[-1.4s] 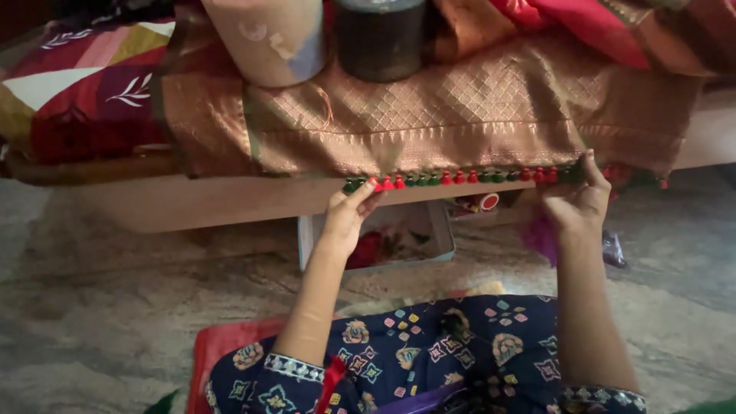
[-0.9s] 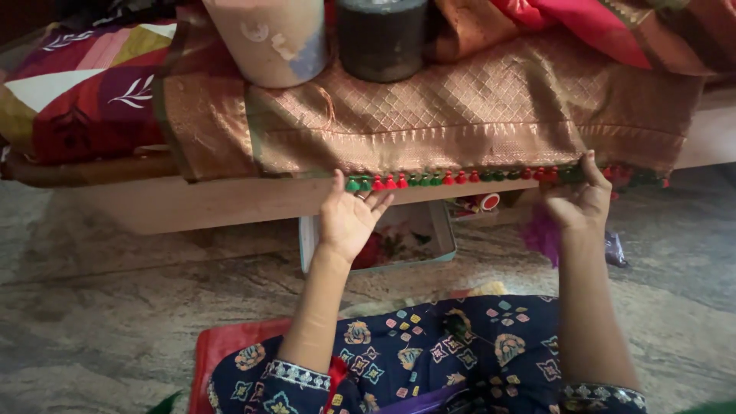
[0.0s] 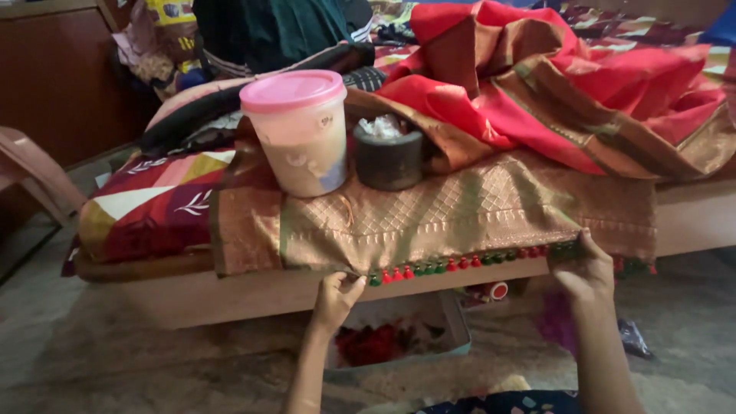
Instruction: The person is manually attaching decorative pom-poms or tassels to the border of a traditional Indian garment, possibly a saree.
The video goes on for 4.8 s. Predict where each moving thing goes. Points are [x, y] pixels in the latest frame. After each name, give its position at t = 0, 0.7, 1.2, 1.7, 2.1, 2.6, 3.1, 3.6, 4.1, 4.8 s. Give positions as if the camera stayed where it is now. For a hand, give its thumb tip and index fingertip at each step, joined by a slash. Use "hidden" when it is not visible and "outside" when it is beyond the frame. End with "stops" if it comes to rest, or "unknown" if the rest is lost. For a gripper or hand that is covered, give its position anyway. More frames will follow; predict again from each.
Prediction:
red and gold saree with tassels: [474, 202] [474, 203] [469, 200] [465, 196] [462, 193] [458, 192] [457, 190] stops
left hand: [364, 278]/[363, 280] [377, 273]/[382, 275] [343, 273]/[366, 265] [332, 273]/[368, 263] [366, 266]/[370, 263] [340, 257]/[359, 254] [381, 264]/[384, 265] [370, 263]/[375, 267] [331, 255]/[356, 255] [361, 253]/[368, 248]
right hand: [588, 227]/[576, 221] [583, 235]/[574, 230] [575, 243]/[573, 243] [569, 240]/[566, 239] [566, 237]/[562, 237] [565, 236]/[561, 239] [565, 235]/[562, 237] [566, 231]/[563, 232] [553, 233]/[548, 230] [409, 251]/[405, 254]

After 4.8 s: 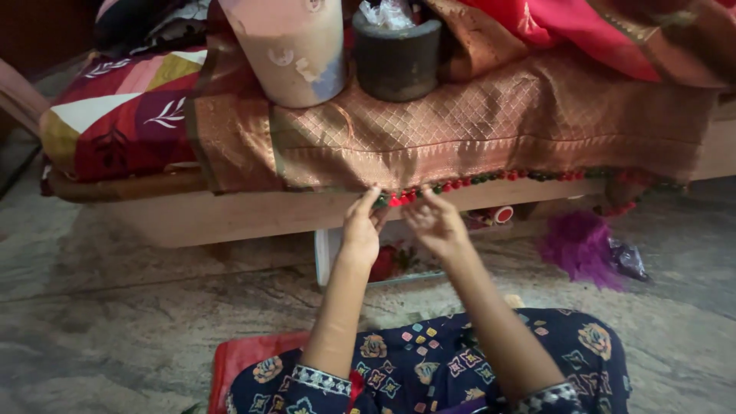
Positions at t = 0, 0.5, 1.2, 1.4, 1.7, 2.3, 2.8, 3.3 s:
left hand: [372, 191]/[378, 186] [393, 200]/[393, 200] [382, 200]/[386, 199] [381, 200]/[382, 200] [381, 197]/[384, 199] [365, 195]/[370, 199] [379, 201]/[381, 200] [338, 201]/[374, 194]
right hand: [425, 189]/[420, 192] [407, 199]/[409, 199] [410, 205]/[414, 206] [407, 214]/[409, 211] [399, 207]/[404, 201] [434, 186]/[430, 194] [406, 203]/[411, 198] [448, 194]/[441, 193]

